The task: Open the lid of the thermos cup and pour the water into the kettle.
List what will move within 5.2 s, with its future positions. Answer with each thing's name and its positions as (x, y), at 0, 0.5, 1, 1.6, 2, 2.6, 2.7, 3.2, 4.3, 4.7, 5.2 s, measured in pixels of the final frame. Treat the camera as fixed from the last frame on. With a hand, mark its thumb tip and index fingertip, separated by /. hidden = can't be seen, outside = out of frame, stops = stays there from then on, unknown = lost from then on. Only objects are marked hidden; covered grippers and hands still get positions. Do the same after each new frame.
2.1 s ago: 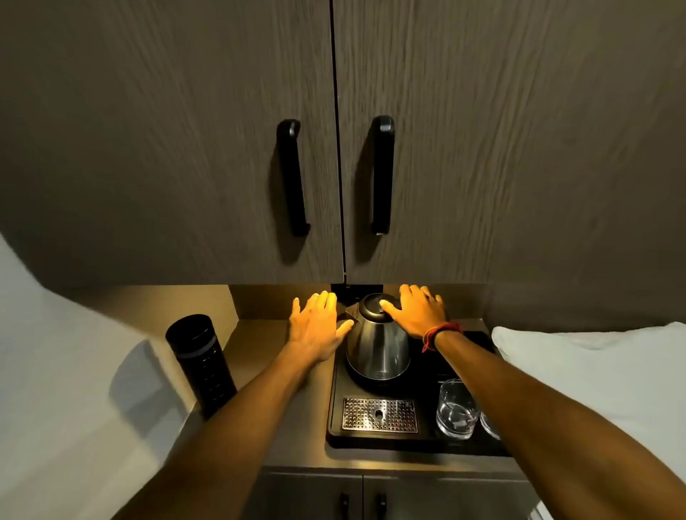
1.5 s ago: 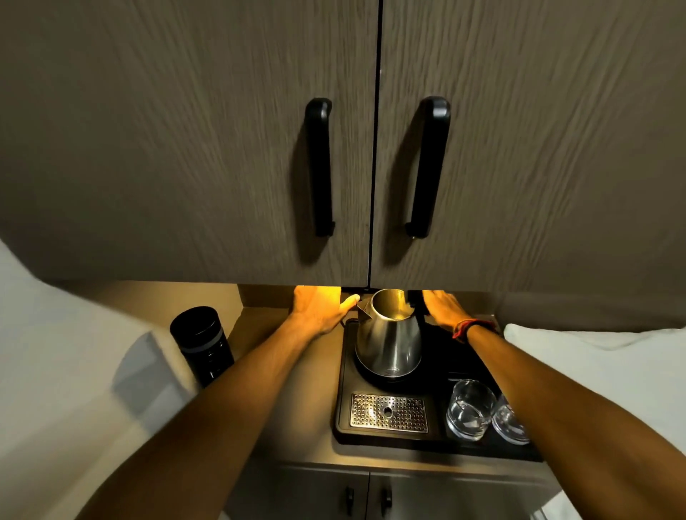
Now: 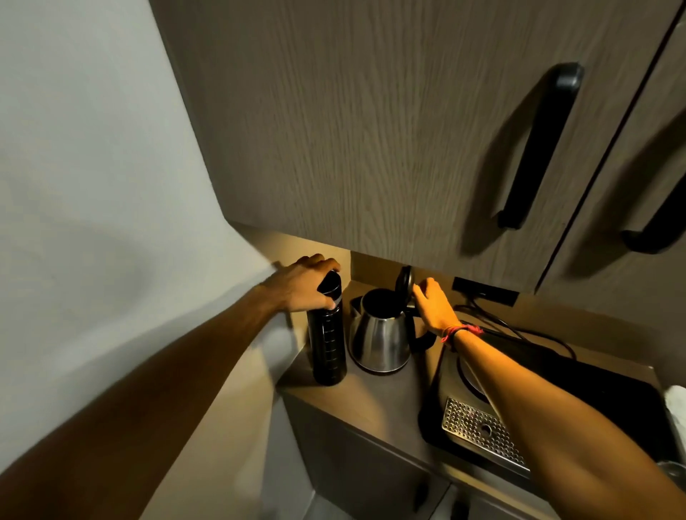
tall black thermos cup: (327, 336) (327, 336) (327, 336) (324, 338) (321, 339) (340, 302) (342, 302) (344, 303) (340, 298) (343, 301) (340, 327)
round black thermos lid: (326, 284) (337, 263) (382, 401) (374, 399) stops
left hand: (338, 303)/(332, 267) (363, 275)/(337, 242) (388, 424)/(382, 380) (347, 328)/(320, 295) (352, 321)/(331, 297) (362, 322)/(340, 286) (360, 322)/(342, 287) (356, 326)/(344, 291) (348, 326)/(338, 289) (364, 320)/(346, 282) (358, 319)/(334, 292)
right hand: (413, 287)/(417, 294) (413, 286)/(419, 270) (415, 289)/(424, 274) (413, 287)/(422, 271) (414, 288)/(425, 273) (413, 287)/(427, 273) (413, 286)/(427, 273) (412, 286)/(427, 274) (413, 286)/(429, 272) (413, 287)/(428, 273) (405, 288)/(411, 279)

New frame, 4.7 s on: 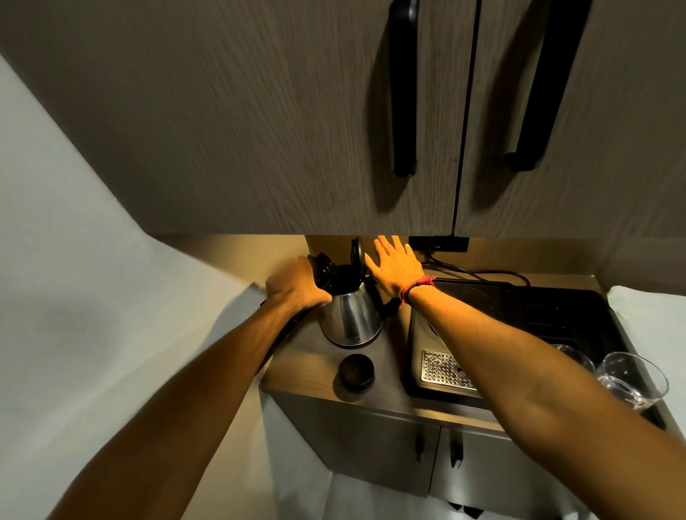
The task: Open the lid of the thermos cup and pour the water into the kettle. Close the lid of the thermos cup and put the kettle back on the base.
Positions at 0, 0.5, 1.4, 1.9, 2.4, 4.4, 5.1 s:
stainless steel electric kettle: (349, 309) (349, 309) (349, 309) (349, 309) (349, 309) (428, 285) (469, 298)
tall black thermos cup: (300, 287) (305, 314) (294, 312) stops
round black thermos lid: (357, 371) (357, 371) (350, 374) (357, 350) (275, 263) (278, 273) (278, 273)
left hand: (326, 300)/(302, 268) (320, 301)/(292, 281) (331, 376)/(317, 362) (355, 371)/(347, 329) (289, 284)/(263, 258) (454, 284)/(428, 252) (488, 303)/(464, 241)
right hand: (367, 257)/(379, 240) (359, 259)/(365, 249) (341, 385)/(345, 352) (355, 371)/(352, 332) (299, 323)/(305, 274) (467, 252)/(465, 255) (522, 276)/(519, 250)

